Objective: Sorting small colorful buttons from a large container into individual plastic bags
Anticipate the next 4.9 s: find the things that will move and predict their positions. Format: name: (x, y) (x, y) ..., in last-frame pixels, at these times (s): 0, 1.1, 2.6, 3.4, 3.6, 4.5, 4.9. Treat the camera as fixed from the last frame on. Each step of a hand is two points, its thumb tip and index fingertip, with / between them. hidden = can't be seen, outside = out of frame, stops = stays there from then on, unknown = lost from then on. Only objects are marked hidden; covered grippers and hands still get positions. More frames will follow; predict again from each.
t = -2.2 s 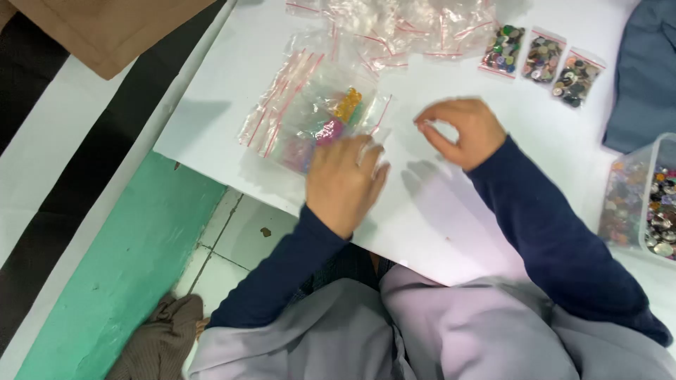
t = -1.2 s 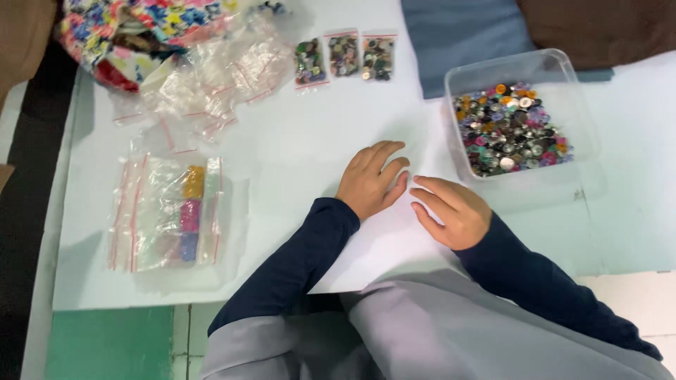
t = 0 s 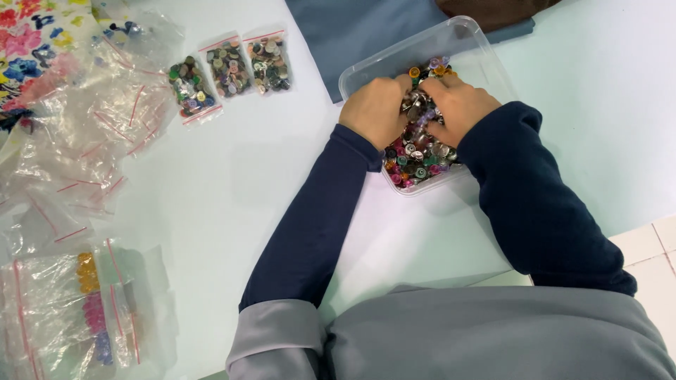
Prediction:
left hand: (398, 111)/(405, 94) (415, 81)/(416, 69) (418, 96)/(408, 76) (413, 163)/(420, 99) (396, 128)/(415, 92) (407, 68)/(419, 45) (404, 124)/(413, 104)
right hand: (428, 127)/(425, 92) (414, 96)/(434, 105) (426, 85)/(422, 66) (420, 144)/(423, 92) (433, 117)/(426, 87) (435, 78)/(424, 66) (465, 84)/(431, 65)

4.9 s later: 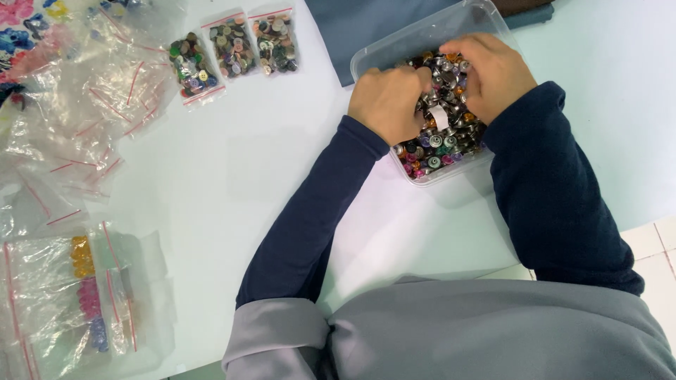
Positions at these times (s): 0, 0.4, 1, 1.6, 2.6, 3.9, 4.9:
small purple button: hidden hidden hidden (428, 67) (412, 70) (357, 102) (301, 145)
small purple button: hidden hidden hidden hidden hidden (477, 47) (333, 130)
left hand: (413, 112)/(424, 91) (405, 104)/(414, 100) (427, 75)/(437, 52) (423, 78)/(428, 65) (413, 69)/(405, 73) (360, 102)/(358, 94) (307, 148)/(297, 143)
right hand: (479, 71)/(445, 49) (456, 92)/(444, 66) (443, 63)/(445, 16) (453, 88)/(438, 67) (457, 104)/(445, 81) (480, 49)/(474, 37) (328, 139)/(321, 132)

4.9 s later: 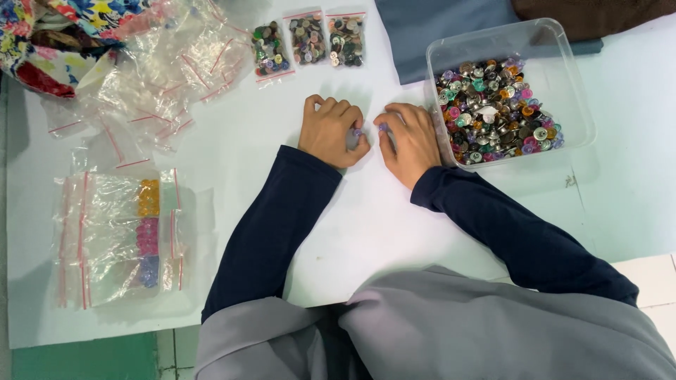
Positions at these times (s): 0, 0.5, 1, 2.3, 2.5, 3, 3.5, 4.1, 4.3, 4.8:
left hand: (363, 137)/(356, 130) (359, 137)/(353, 128) (358, 135)/(352, 126) (460, 102)/(460, 88) (461, 94)/(456, 98) (479, 88)/(462, 96) (480, 89)/(469, 94) (474, 72)/(495, 60) (466, 75)/(496, 62) (457, 127)/(455, 122)
right hand: (383, 131)/(379, 124) (383, 128)/(374, 121) (382, 129)/(373, 114) (468, 138)/(468, 109) (465, 140)/(466, 114) (478, 106)/(496, 94) (476, 104)/(498, 97) (485, 96)/(490, 73) (491, 92)/(490, 70) (497, 108)/(481, 108)

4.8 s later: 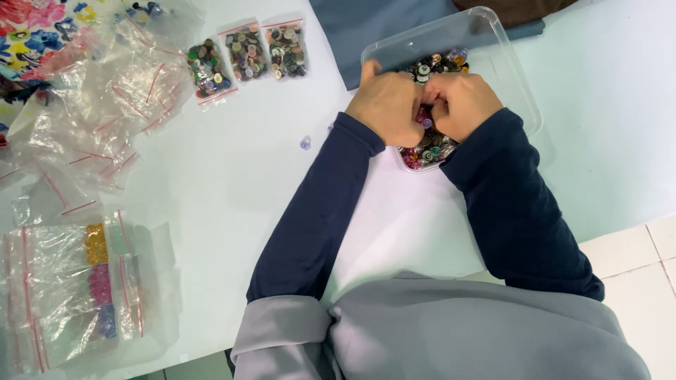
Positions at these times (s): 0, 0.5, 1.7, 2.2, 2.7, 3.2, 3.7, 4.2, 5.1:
small purple button: hidden hidden hidden (438, 90) (383, 111) (330, 132) (279, 151) stops
left hand: (405, 128)/(401, 124) (395, 118)/(408, 116) (399, 114)/(408, 120) (394, 100)/(407, 113) (412, 88)/(420, 74) (297, 138)/(293, 125) (268, 156)/(258, 151) (267, 155)/(261, 150) (286, 160)/(276, 146)
right hand: (443, 103)/(428, 105) (443, 111)/(428, 94) (423, 118)/(426, 111) (443, 87)/(430, 89) (445, 66)/(437, 58) (314, 200)/(307, 194) (275, 157)/(275, 150) (299, 150)/(297, 138) (328, 136)/(328, 129)

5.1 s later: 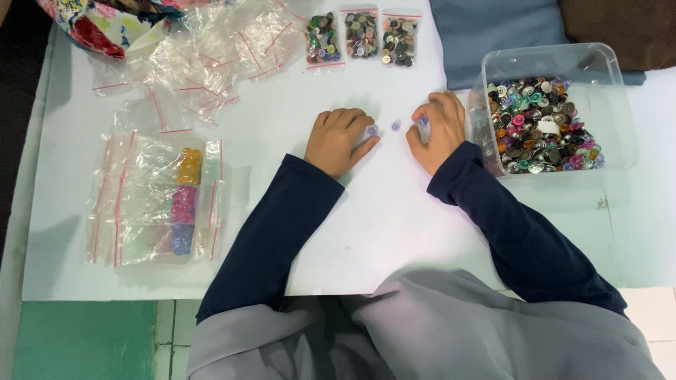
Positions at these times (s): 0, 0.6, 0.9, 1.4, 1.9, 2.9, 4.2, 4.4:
left hand: (376, 138)/(370, 124) (371, 135)/(369, 124) (368, 137)/(364, 119) (353, 135)/(354, 127) (369, 131)/(365, 123) (349, 135)/(352, 128) (486, 108)/(484, 125) (478, 107)/(480, 124)
right hand: (416, 128)/(419, 121) (422, 126)/(428, 117) (428, 129)/(432, 122) (424, 127)/(430, 115) (396, 128)/(400, 120) (401, 131)/(405, 112) (507, 134)/(505, 135) (513, 130)/(504, 130)

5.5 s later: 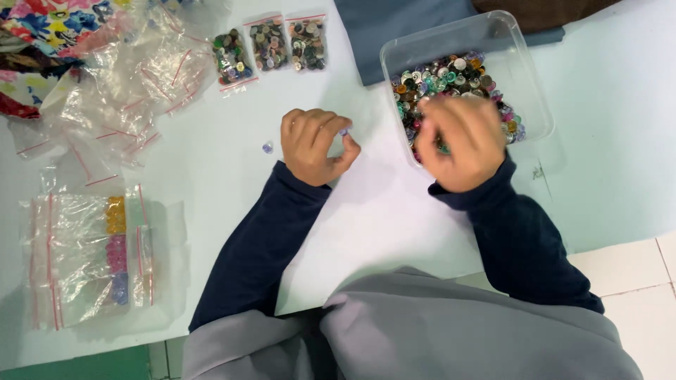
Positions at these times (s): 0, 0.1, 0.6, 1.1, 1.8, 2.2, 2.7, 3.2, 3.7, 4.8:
small purple button: (344, 132) (332, 139) hidden hidden hidden hidden hidden hidden (325, 142) (325, 142)
small purple button: hidden (373, 158) (349, 140) (350, 132) (348, 133) (350, 133) (349, 134) (349, 134) (349, 134) hidden
left hand: (347, 133)/(349, 122) (333, 141)/(337, 132) (327, 145)/(327, 135) (337, 144)/(333, 122) (331, 146)/(335, 126) (331, 143)/(333, 124) (331, 143)/(329, 123) (375, 149)/(376, 138) (417, 118)/(413, 120) (420, 107)/(434, 92)
right hand: (430, 117)/(422, 106) (376, 162)/(366, 162) (351, 140)/(348, 135) (350, 136)/(338, 117) (351, 136)/(339, 118) (351, 137)/(340, 115) (351, 139)/(342, 116) (425, 102)/(404, 101) (424, 114)/(410, 95) (434, 99)/(435, 88)

